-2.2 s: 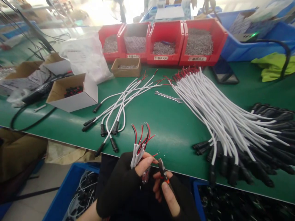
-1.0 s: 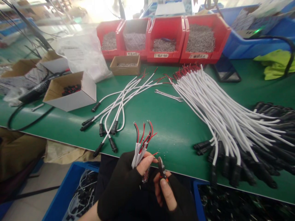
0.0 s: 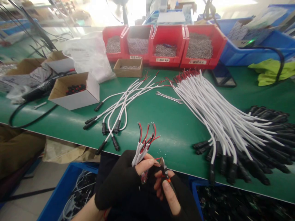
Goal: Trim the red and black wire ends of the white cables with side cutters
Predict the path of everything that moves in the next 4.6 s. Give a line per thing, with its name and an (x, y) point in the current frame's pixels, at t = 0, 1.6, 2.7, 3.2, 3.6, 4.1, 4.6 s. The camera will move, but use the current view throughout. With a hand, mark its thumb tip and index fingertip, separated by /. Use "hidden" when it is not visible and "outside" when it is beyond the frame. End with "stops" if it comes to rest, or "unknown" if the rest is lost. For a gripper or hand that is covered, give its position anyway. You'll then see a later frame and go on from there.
side cutters with black and orange handles: (165, 174) (165, 175) hidden (133, 54) (165, 59) (133, 132) (154, 143)
bunch of white cables with red and black wire ends: (139, 156) (141, 156) (123, 166) (45, 165) (68, 161) (97, 155) (130, 164)
white cable with black connector: hidden hidden hidden (104, 127) (136, 111) (125, 113) (125, 113)
left hand: (155, 160)/(152, 173) (154, 159)/(150, 172) (136, 174)/(133, 195) (66, 152)/(72, 177) unknown

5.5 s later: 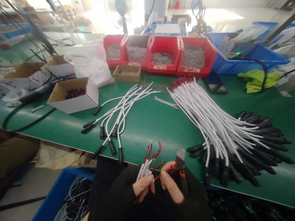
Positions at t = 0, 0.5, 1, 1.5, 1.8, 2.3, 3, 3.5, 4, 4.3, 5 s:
side cutters with black and orange handles: (180, 167) (176, 169) (165, 183) (164, 183) (164, 183) (164, 183) (164, 182) (164, 183) (164, 179) (164, 181) (164, 183)
bunch of white cables with red and black wire ends: (144, 171) (137, 168) (140, 164) (141, 163) stops
left hand: (156, 174)/(143, 198) (156, 166)/(155, 180) (156, 162)/(155, 171) (158, 161)/(157, 174) (159, 161)/(158, 174) (156, 162)/(157, 173) (156, 161)/(157, 171) (158, 161)/(158, 171) (155, 158)/(155, 164) (159, 162)/(158, 175) (159, 163)/(155, 175)
right hand: (160, 168)/(158, 176) (162, 172)/(160, 174) (161, 186)/(154, 187) (160, 184)/(152, 188) (159, 181)/(152, 186) (161, 184)/(155, 189) (159, 184)/(155, 187) (160, 186)/(154, 193) (161, 179)/(151, 187) (157, 176)/(149, 183) (163, 186)/(155, 189)

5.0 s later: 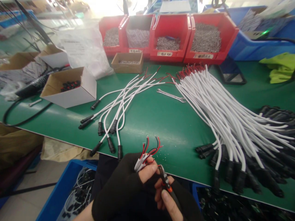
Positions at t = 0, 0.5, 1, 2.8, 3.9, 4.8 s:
side cutters with black and orange handles: (166, 184) (165, 182) (165, 182) (166, 184) hidden (118, 145)
bunch of white cables with red and black wire ends: (140, 163) (141, 163) (141, 163) (124, 180) (43, 193) (89, 192)
left hand: (161, 166)/(156, 179) (159, 166)/(156, 177) (160, 166)/(157, 178) (144, 180)/(138, 199) (48, 184)/(60, 206) (101, 195)/(94, 214)
right hand: (165, 187)/(157, 188) (164, 185)/(157, 190) (162, 187)/(155, 189) (143, 180)/(146, 185) unknown

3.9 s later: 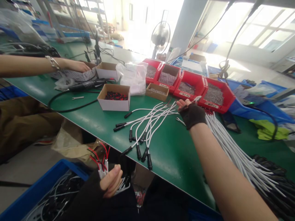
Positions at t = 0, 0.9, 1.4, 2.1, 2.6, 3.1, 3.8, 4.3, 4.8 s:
side cutters with black and orange handles: hidden (172, 149) (193, 183) (199, 187) (185, 202) (184, 200) (183, 197) (182, 198) (178, 197)
bunch of white cables with red and black wire ends: (104, 172) (142, 180) (167, 187) (173, 185) (176, 178) (174, 175) (171, 174) stops
left hand: (119, 163)/(104, 190) (161, 181)/(141, 201) (186, 190)/(165, 212) (192, 188)/(183, 201) (194, 180)/(192, 198) (189, 176)/(185, 193) (186, 176)/(183, 190) (184, 175)/(182, 185) (183, 174)/(183, 187)

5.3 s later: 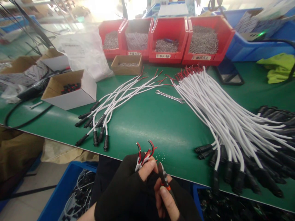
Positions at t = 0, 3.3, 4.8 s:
side cutters with black and orange handles: (165, 180) (163, 51) (175, 172)
bunch of white cables with red and black wire ends: (140, 164) (52, 198) (144, 184)
white cable with black connector: hidden (135, 101) (129, 108)
left hand: (156, 160)/(156, 172) (51, 201)/(74, 204) (156, 187)/(140, 210)
right hand: (160, 185)/(154, 188) (143, 56)/(140, 59) (157, 177)/(159, 176)

